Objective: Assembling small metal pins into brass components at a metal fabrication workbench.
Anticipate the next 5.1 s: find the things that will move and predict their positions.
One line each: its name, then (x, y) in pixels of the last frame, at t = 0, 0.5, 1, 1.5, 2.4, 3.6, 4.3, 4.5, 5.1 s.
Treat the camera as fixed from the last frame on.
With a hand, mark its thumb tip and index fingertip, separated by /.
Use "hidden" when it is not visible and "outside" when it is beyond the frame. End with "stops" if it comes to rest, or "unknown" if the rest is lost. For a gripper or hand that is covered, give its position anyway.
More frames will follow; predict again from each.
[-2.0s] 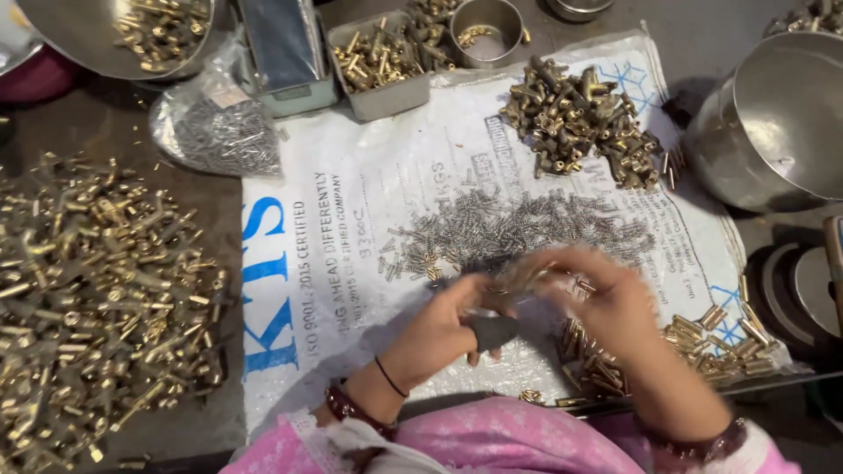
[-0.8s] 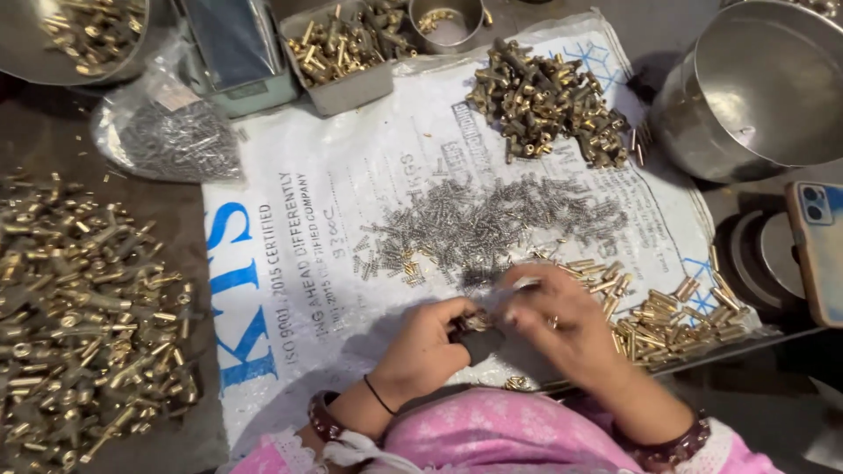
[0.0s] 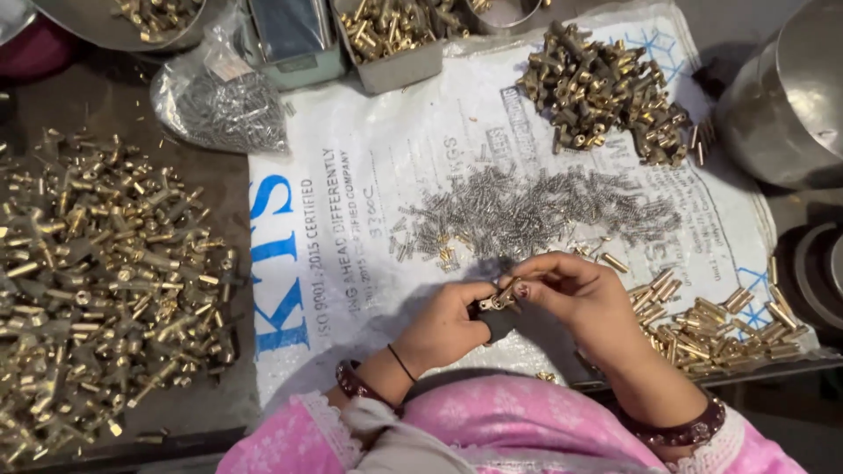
brass three-barrel component: (497, 302) (459, 307) (431, 282) (435, 299) (448, 301) (444, 314) hidden hidden hidden
left hand: (499, 327)/(513, 310) (464, 287)/(482, 301) (425, 250)/(450, 292) (434, 267)/(456, 291) (440, 277)/(461, 291) (443, 288)/(456, 287) (482, 308)/(485, 295) (487, 315)/(493, 291) (496, 308)/(507, 290)
right hand: (529, 286)/(520, 268) (497, 266)/(492, 243) (472, 262)/(469, 253) (461, 249)/(460, 240) (463, 300)/(462, 282) (485, 271)/(490, 253) (577, 160)/(583, 151) (534, 233)/(526, 217) (629, 257)/(631, 235)

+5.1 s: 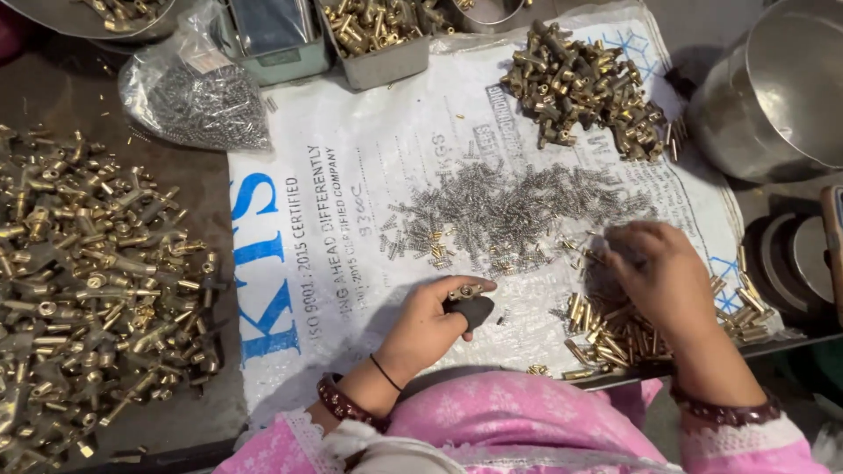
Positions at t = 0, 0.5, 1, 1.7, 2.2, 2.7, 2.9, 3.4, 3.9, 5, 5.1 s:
brass three-barrel component: (465, 292) (478, 304) (458, 332) (434, 291) (441, 303) hidden hidden hidden hidden hidden hidden
brass three-barrel component: hidden hidden hidden hidden hidden (578, 147) (538, 156) (451, 288) (454, 310) (480, 308) (486, 312)
left hand: (485, 308)/(495, 289) (478, 334)/(495, 315) (475, 307)/(483, 320) (421, 261)/(450, 292) (435, 277)/(456, 297) (450, 289)/(468, 283) (449, 297)/(461, 281) (458, 305)/(458, 282) (472, 324)/(479, 301) (481, 329)/(485, 318) (481, 338)/(490, 325)
right hand: (610, 253)/(612, 232) (511, 292)/(497, 274) (483, 325)/(470, 302) (466, 268)/(459, 258) (460, 299)/(459, 286) (568, 154)/(572, 135) (554, 168)/(552, 157) (475, 153)/(466, 150) (480, 307)/(476, 297) (508, 291)/(505, 281) (506, 297)/(501, 288)

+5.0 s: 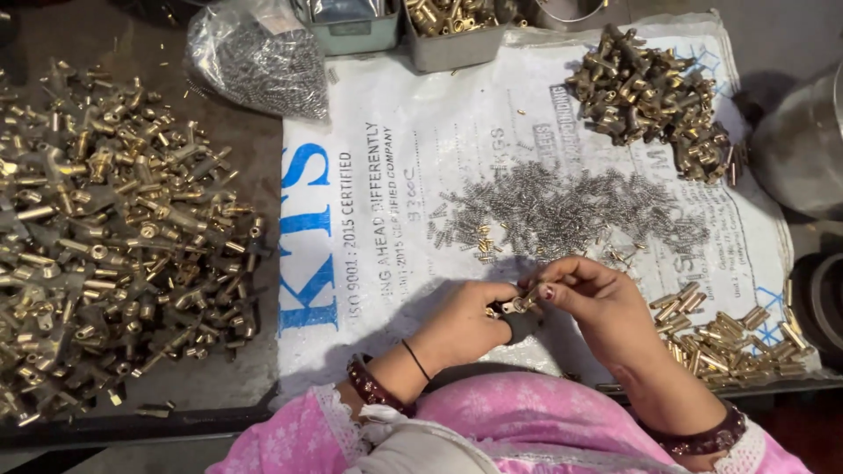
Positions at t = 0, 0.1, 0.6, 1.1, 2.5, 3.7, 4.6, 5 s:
brass three-barrel component: (518, 304) (523, 308) (493, 312) (463, 275) hidden hidden hidden hidden
brass three-barrel component: hidden hidden hidden hidden (704, 142) (499, 275) (515, 286) (514, 278)
left hand: (518, 325)/(522, 315) (515, 334)/(524, 322) (502, 291)/(511, 308) (460, 234)/(484, 268) (353, 229)/(370, 183) (508, 294)/(511, 273) (514, 307)/(533, 280) (513, 305)/(533, 292)
right hand: (549, 291)/(547, 281) (547, 296)/(542, 286) (502, 254)/(496, 241) (515, 269)/(509, 255) (681, 149)/(704, 117) (528, 271)/(527, 259) (600, 306)/(606, 291) (567, 287)/(556, 263)

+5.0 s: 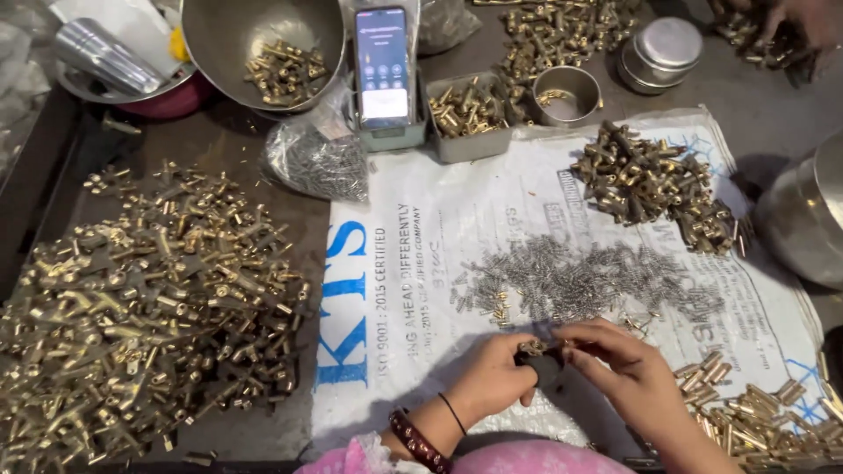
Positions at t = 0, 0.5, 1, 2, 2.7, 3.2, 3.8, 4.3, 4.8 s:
brass three-barrel component: (533, 349) (542, 359) (523, 366) (515, 346) (507, 352) (514, 359) (522, 375) hidden hidden
brass three-barrel component: hidden hidden hidden hidden hidden hidden hidden (598, 304) (540, 378)
left hand: (534, 376)/(554, 364) (548, 388)/(554, 365) (535, 344)/(544, 369) (514, 315)/(536, 351) (515, 330)/(528, 351) (506, 335)/(524, 353) (530, 342)/(539, 377) (535, 354)/(554, 341) (550, 399)/(531, 382)
right hand: (583, 358)/(570, 334) (574, 354)/(565, 339) (653, 293)/(651, 282) (583, 344)/(577, 329) (587, 331)/(582, 315) (530, 357)/(528, 342) (581, 325)/(578, 325) (637, 291)/(636, 277) (649, 313)/(645, 297)

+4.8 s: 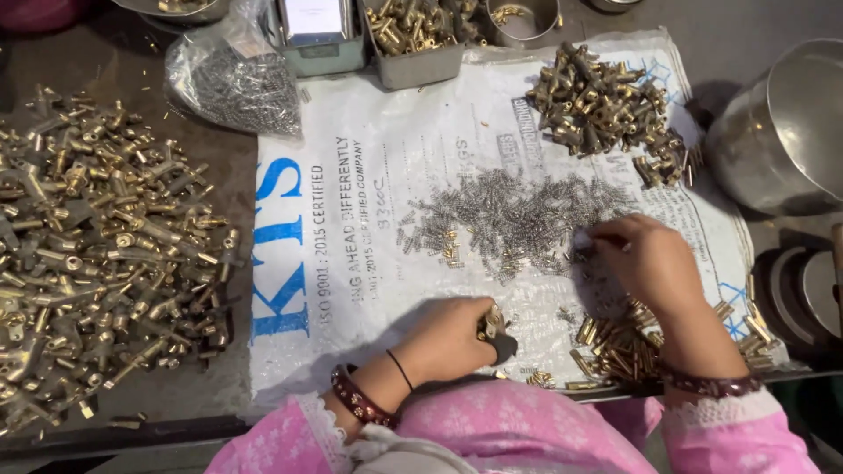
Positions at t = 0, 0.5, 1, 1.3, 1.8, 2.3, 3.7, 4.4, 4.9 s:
brass three-barrel component: (493, 321) (486, 302) (490, 311) (488, 308) (476, 287) (496, 297) (464, 291) (461, 298) (403, 274)
left hand: (502, 342)/(483, 326) (484, 323)/(500, 309) (485, 328)/(492, 308) (494, 329)/(498, 311) (489, 309)/(502, 302) (490, 320)/(504, 300) (458, 267)/(481, 287) (459, 276)/(471, 298) (408, 238)/(433, 251)
right hand: (599, 251)/(596, 236) (588, 267)/(599, 253) (519, 312)/(508, 298) (519, 313)/(515, 299) (649, 290)/(661, 279) (526, 285)/(521, 274) (494, 286)/(493, 273) (476, 302)/(479, 287) (424, 374)/(414, 362)

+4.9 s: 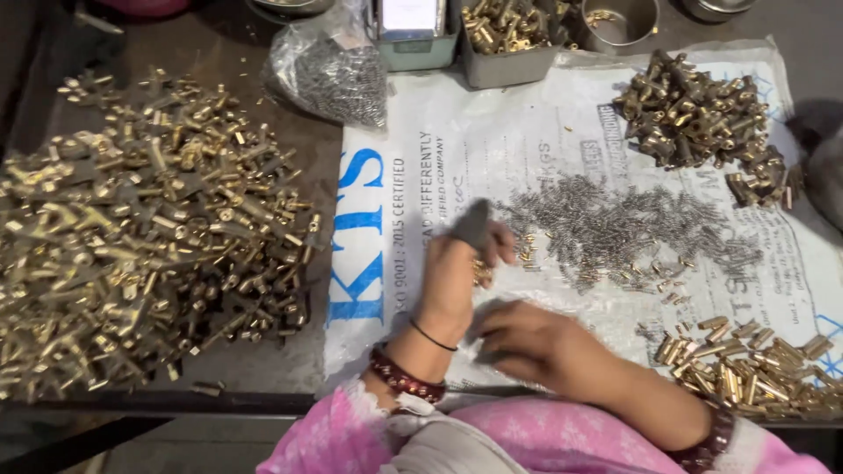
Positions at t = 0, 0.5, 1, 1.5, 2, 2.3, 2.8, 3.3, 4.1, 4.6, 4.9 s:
brass three-barrel component: (482, 270) (501, 282) hidden hidden hidden hidden hidden hidden hidden hidden hidden
brass three-barrel component: hidden hidden (762, 176) (569, 294) (592, 308) (578, 308) (584, 293) (588, 312) (573, 307) (557, 300) (557, 290)
left hand: (492, 236)/(514, 250) (500, 253)/(521, 256) (568, 289)/(575, 303) (591, 323)/(592, 297) (596, 321)/(601, 303) (598, 329)/(601, 324) (594, 312)/(608, 303) (576, 335)/(594, 329) (592, 286)/(598, 321) (566, 263)/(582, 305) (566, 259)/(580, 296)
right hand: (495, 371)/(487, 357) (674, 338)/(660, 309) (758, 174)/(769, 161) (681, 262)/(680, 252) (661, 269)/(667, 251) (615, 315)/(614, 302) (720, 320)/(717, 301) (627, 311)/(609, 299) (690, 260)/(685, 246) (714, 263)/(713, 248) (681, 264)/(682, 252)

